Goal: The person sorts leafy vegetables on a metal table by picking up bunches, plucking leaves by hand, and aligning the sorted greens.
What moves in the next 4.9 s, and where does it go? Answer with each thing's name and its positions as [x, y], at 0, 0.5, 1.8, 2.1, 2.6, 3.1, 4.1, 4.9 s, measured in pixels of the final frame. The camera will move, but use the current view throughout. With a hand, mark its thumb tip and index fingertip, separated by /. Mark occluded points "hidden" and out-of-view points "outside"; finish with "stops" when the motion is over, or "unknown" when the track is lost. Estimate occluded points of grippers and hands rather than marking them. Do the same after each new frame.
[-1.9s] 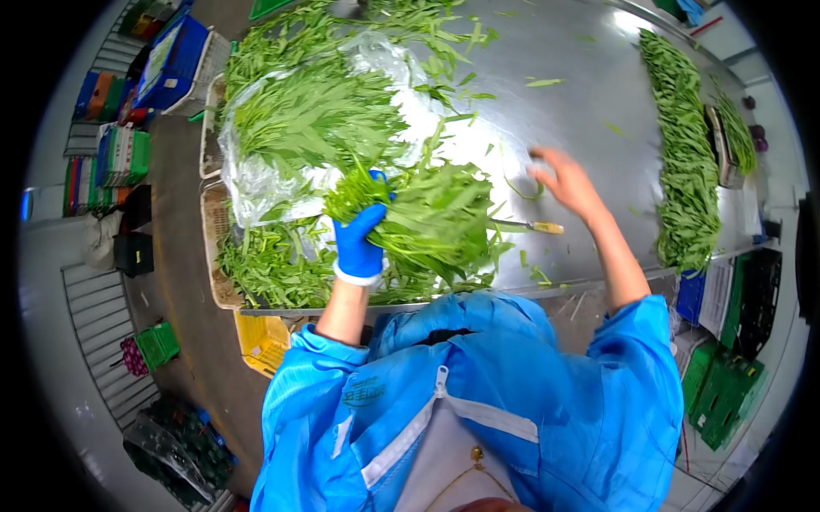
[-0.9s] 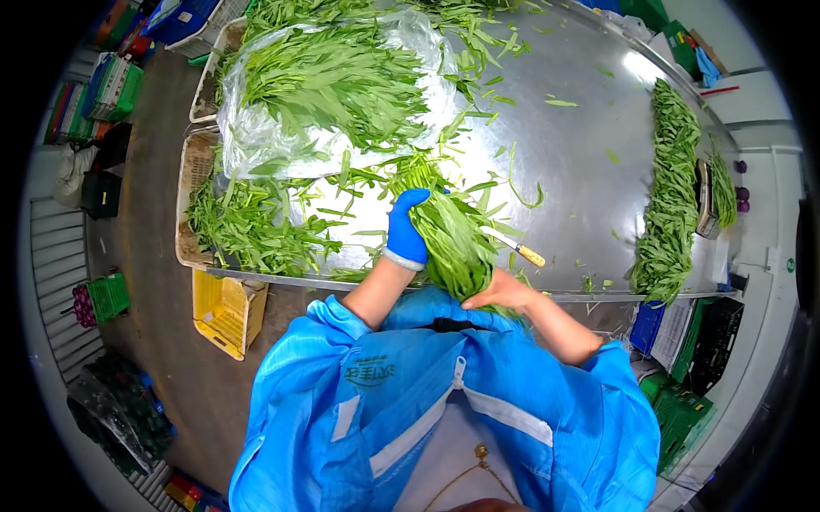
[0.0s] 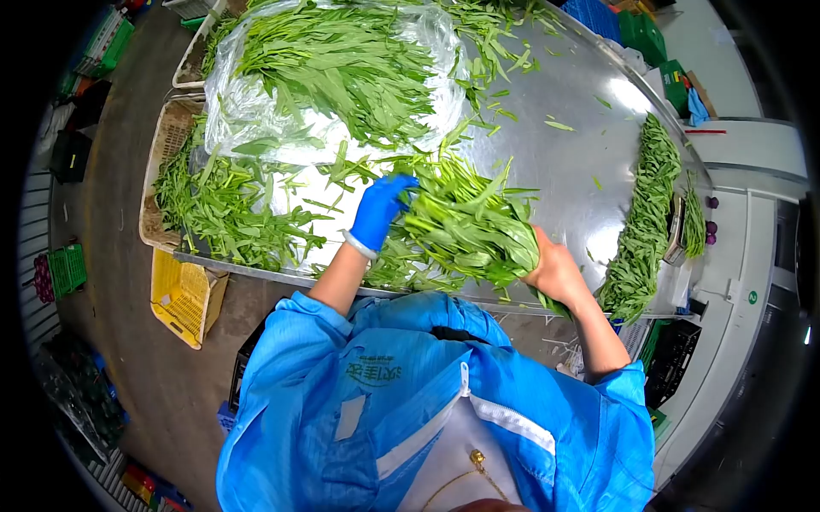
bunch of water spinach: [471, 228] [485, 231] [489, 237] [479, 240] [474, 238] [482, 244] [487, 239] [496, 223]
left hand: [404, 182]/[408, 175] [390, 169]/[391, 164] [387, 174]/[391, 172] [452, 221]/[458, 211] [431, 207]/[441, 183] [376, 158]/[385, 149] [406, 186]/[421, 184] [431, 214]/[436, 185]
right hand: [522, 272]/[525, 228] [527, 275]/[531, 229] [528, 284]/[536, 237] [518, 282]/[521, 237] [523, 285]/[524, 238] [542, 281]/[521, 245] [547, 278]/[543, 234] [534, 273]/[536, 232]

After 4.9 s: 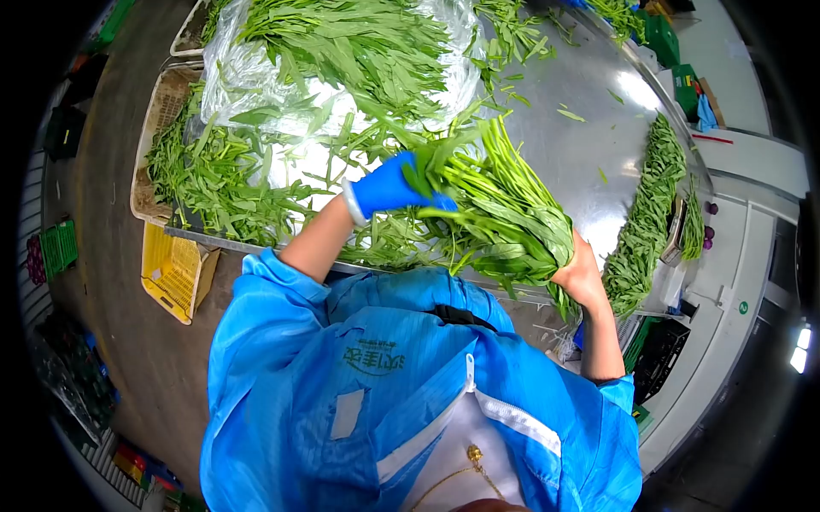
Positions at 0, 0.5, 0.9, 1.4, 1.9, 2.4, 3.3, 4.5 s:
bunch of water spinach: [510, 211] [509, 216] [512, 212] [511, 213] [516, 208] [507, 224] [506, 231] [495, 236]
left hand: [443, 197]/[450, 166] [424, 170]/[437, 168] [428, 163]/[438, 144] [399, 122]/[405, 119] [421, 130]/[420, 125] [471, 212]/[479, 196] [371, 136]/[379, 131] [442, 210]/[449, 198]
right hand: [544, 266]/[549, 223] [538, 267]/[542, 227] [532, 258]/[539, 222] [535, 257]/[534, 227] [536, 263]/[536, 227] [528, 273]/[521, 242] [537, 288]/[519, 264] [521, 296]/[519, 257]

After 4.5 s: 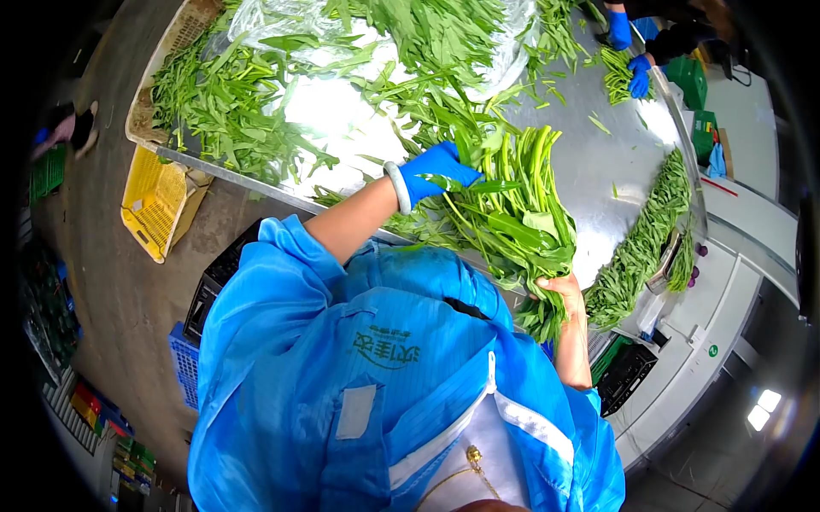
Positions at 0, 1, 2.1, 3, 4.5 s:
bunch of water spinach: [525, 218] [530, 211] [512, 219] [545, 215] [580, 212]
left hand: [481, 177]/[488, 167] [475, 190]/[475, 172] [406, 133]/[423, 128] [418, 107]/[420, 87] [413, 115]/[406, 110]
right hand: [539, 283]/[538, 245] [538, 266]/[535, 239] [568, 274]/[556, 225] [568, 278]/[575, 233] [589, 253]/[583, 253]

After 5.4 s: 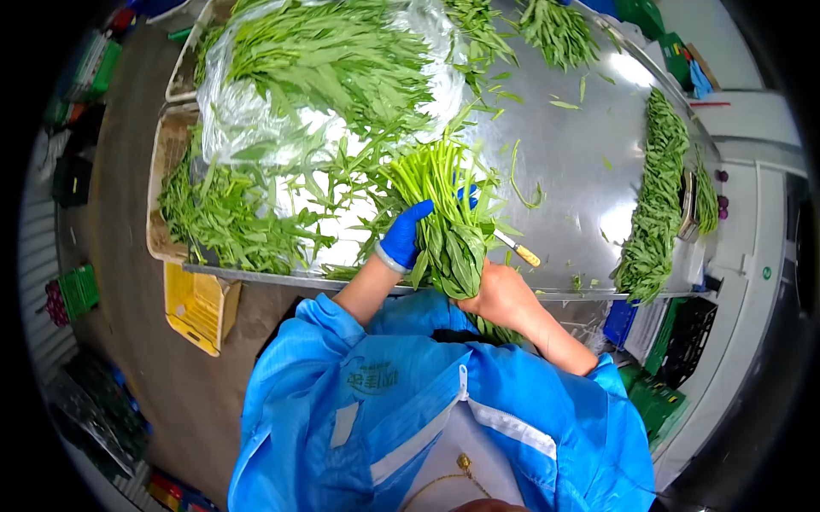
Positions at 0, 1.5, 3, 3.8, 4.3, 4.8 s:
bunch of water spinach: [448, 224] [449, 150] [463, 180] [433, 177] [412, 150] [442, 169]
smaller bunch of water spinach: hidden hidden hidden [539, 172] [573, 178] [503, 193]
left hand: [431, 204]/[461, 188] [478, 216]/[503, 206] [451, 246]/[456, 231] [438, 227]/[437, 210] [426, 199]/[420, 171] [473, 232]/[468, 222]
right hand: [458, 297]/[472, 270] [550, 215]/[553, 175] [469, 244]/[466, 231] [531, 244]/[524, 235] [555, 218]/[549, 214] [478, 240]/[477, 234]

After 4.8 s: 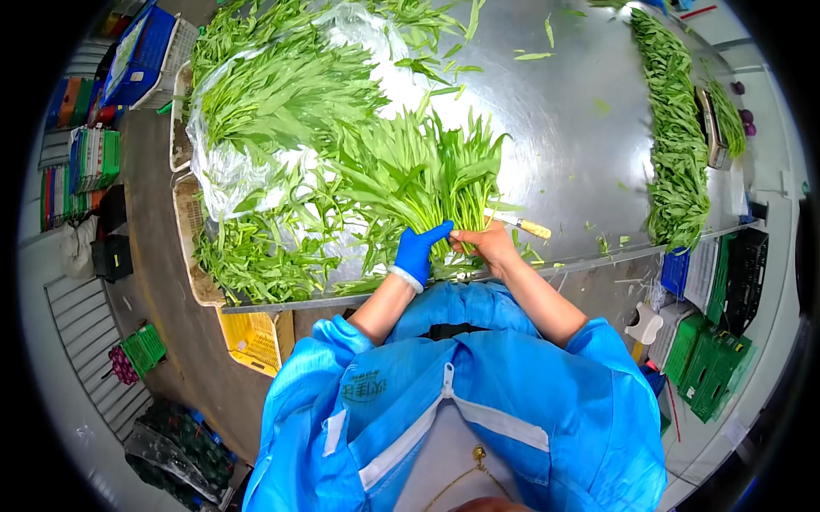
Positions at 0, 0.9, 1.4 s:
smaller bunch of water spinach: [469, 177] [469, 176] [512, 157]
left hand: [447, 227]/[444, 216] [441, 231]/[438, 219] [413, 228]/[405, 211]
right hand: [454, 233]/[454, 226] [451, 236]/[451, 229] [497, 189]/[494, 187]

